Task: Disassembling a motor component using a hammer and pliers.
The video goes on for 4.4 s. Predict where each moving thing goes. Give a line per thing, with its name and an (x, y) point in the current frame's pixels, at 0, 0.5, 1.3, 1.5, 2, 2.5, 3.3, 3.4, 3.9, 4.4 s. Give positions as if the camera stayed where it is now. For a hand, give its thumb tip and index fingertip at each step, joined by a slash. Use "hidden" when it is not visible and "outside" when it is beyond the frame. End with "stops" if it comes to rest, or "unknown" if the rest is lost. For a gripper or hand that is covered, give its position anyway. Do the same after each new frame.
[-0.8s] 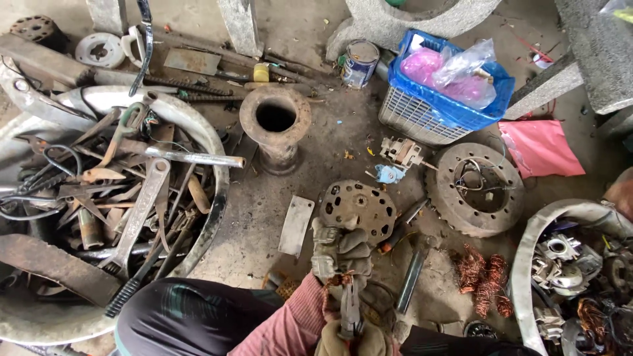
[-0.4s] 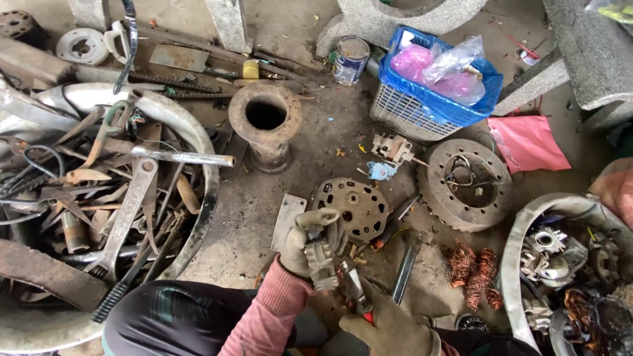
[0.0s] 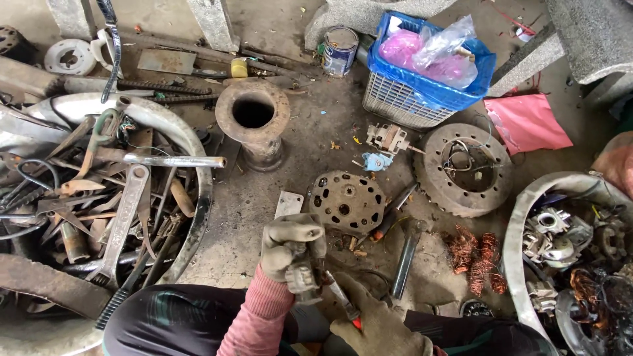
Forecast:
small motor stator with copper windings: (303, 272) (336, 229) (333, 245) (327, 247) (347, 240) (346, 241) (343, 233) (343, 236) (342, 234) (364, 245)
red-handled pliers: (341, 299) (374, 259) (358, 298) (365, 286) (374, 274) (363, 282) (383, 284) (385, 289) (374, 275) (379, 305)
left hand: (291, 255)/(313, 237) (324, 215)/(327, 179) (304, 235)/(336, 208) (309, 247)/(330, 207) (332, 219)/(333, 204) (337, 236)/(351, 200) (339, 245)/(338, 192) (341, 245)/(337, 192) (347, 244)/(330, 199) (348, 240)/(365, 210)
right hand: (336, 325)/(339, 274) (375, 266)/(397, 238) (362, 338)/(343, 341) (352, 319)/(343, 291) (368, 275)/(382, 258) (353, 304)/(353, 285) (376, 317)/(356, 280) (367, 316)/(365, 295) (377, 279)/(394, 245) (359, 333)/(357, 323)

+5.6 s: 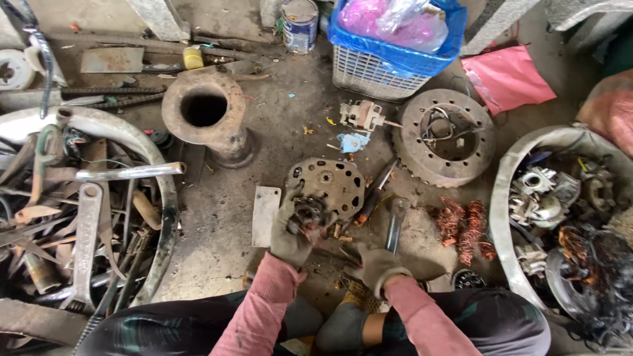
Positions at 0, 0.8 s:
red-handled pliers: (351, 258) (371, 270)
left hand: (290, 206)/(305, 187) (328, 225)/(310, 190)
right hand: (353, 271)/(359, 245) (389, 247)/(374, 247)

